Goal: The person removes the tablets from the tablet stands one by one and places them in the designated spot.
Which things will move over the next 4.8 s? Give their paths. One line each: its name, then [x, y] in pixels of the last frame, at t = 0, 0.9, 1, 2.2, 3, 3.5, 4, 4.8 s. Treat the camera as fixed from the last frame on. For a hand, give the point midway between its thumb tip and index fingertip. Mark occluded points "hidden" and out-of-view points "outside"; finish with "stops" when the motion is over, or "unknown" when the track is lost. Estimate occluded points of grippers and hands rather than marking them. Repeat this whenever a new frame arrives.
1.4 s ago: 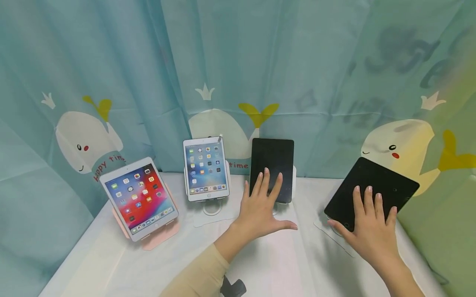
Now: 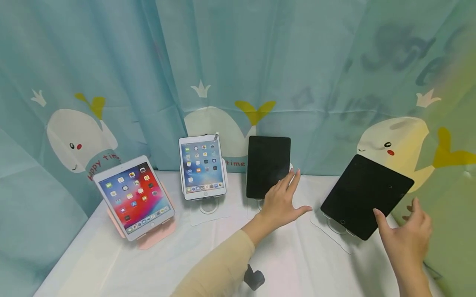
black tablet: [367, 196] [367, 196] [367, 196] [366, 196] [367, 198] [368, 200] [366, 200] [357, 208]
left hand: [306, 190] [325, 191] [326, 190] [338, 196] [338, 197] [342, 191] [338, 192] [331, 202]
right hand: [398, 205] [392, 211] [392, 210] [391, 209] [390, 213] [390, 214] [391, 215] [383, 212]

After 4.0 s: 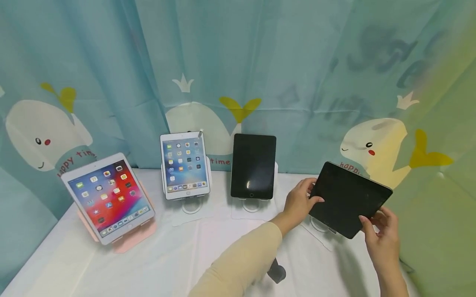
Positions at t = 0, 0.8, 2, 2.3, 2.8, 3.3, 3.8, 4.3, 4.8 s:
black tablet: [348, 200] [339, 208] [316, 228] [311, 233] [304, 244] [302, 257] [305, 260] [308, 257] [310, 256]
left hand: [322, 192] [315, 202] [295, 221] [290, 227] [282, 239] [281, 250] [283, 255] [288, 252] [289, 252]
right hand: [371, 214] [364, 211] [339, 220] [333, 224] [324, 237] [323, 250] [326, 254] stops

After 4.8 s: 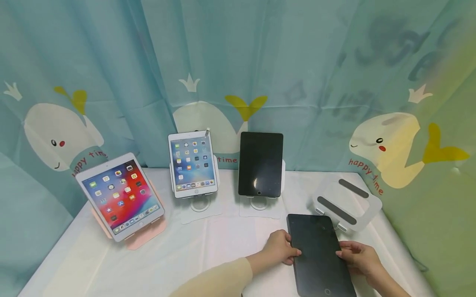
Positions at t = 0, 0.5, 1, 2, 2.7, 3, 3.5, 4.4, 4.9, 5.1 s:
left hand: [297, 250] [291, 246] [282, 232] [260, 199] [242, 176] [240, 173] [241, 167] stops
right hand: [338, 251] [340, 252] [338, 245] [314, 216] [305, 192] [302, 184] [286, 175] [278, 172] stops

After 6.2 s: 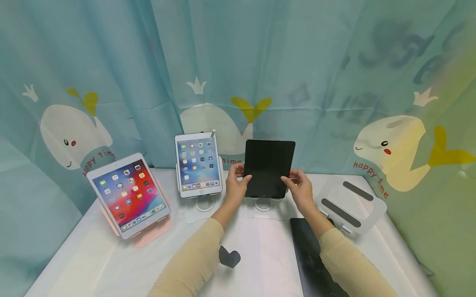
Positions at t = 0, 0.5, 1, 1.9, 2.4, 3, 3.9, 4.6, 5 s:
black tablet: [269, 169] [269, 168] [271, 169] [268, 194] [267, 212] [264, 229] [265, 247] [268, 255] [267, 252]
left hand: [247, 171] [247, 170] [249, 170] [244, 194] [242, 212] [241, 227] [243, 246] [245, 252] [245, 250]
right hand: [284, 176] [286, 176] [290, 175] [291, 198] [291, 215] [288, 233] [286, 250] [289, 261] [293, 259]

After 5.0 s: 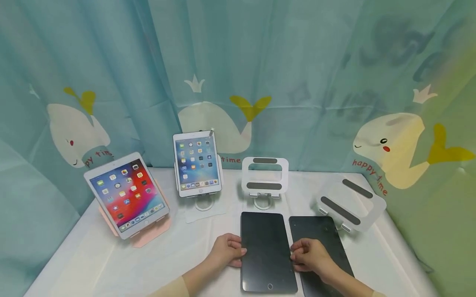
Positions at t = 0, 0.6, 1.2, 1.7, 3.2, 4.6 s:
left hand: [245, 249] [250, 253] [239, 240] [228, 228] [192, 191] [176, 168]
right hand: [293, 257] [293, 238] [289, 226] [279, 219] [238, 191] [217, 166]

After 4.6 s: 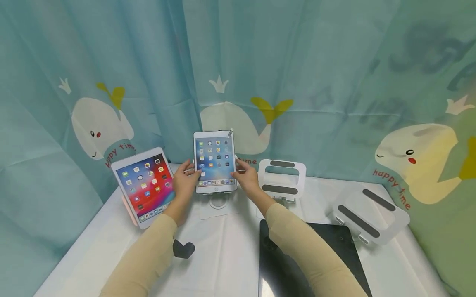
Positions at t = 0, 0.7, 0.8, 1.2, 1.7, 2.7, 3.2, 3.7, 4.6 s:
white tablet with blue screen: [215, 162] [215, 162] [215, 162] [214, 162] [214, 163] [213, 163] [217, 171] [222, 189] [227, 227]
left hand: [194, 165] [197, 167] [197, 167] [196, 167] [194, 168] [193, 167] [196, 174] [200, 189] [208, 225]
right hand: [234, 166] [231, 165] [232, 165] [230, 164] [232, 165] [232, 166] [237, 175] [241, 192] [248, 232]

